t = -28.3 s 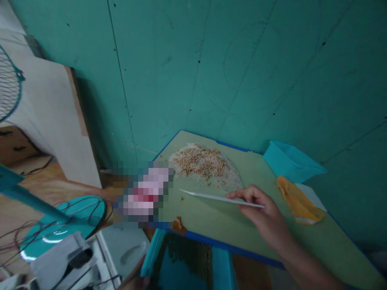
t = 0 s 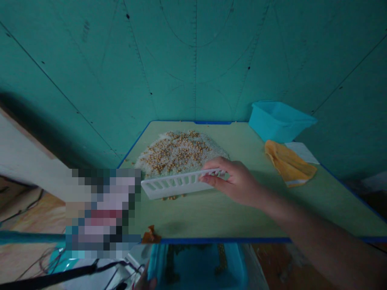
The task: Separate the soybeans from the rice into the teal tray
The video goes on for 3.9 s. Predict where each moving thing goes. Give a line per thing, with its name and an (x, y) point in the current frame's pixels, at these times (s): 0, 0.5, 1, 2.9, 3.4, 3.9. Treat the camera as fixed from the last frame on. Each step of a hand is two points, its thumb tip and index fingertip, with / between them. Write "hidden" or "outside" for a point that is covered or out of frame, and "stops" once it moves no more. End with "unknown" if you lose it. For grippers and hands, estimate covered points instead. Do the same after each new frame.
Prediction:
white slotted plastic scraper: (181, 184) (181, 186) (184, 184) (200, 204) (201, 206) (201, 209)
teal tray with soybeans: hidden hidden (198, 263) (196, 267) (194, 269) (186, 268)
small bunch of soybeans: (174, 197) (172, 207) (173, 222) (171, 239) stops
right hand: (204, 180)/(200, 175) (202, 178)/(199, 166) (203, 172)/(199, 164) (217, 190)/(215, 182) (219, 193)/(215, 184) (219, 196)/(216, 189)

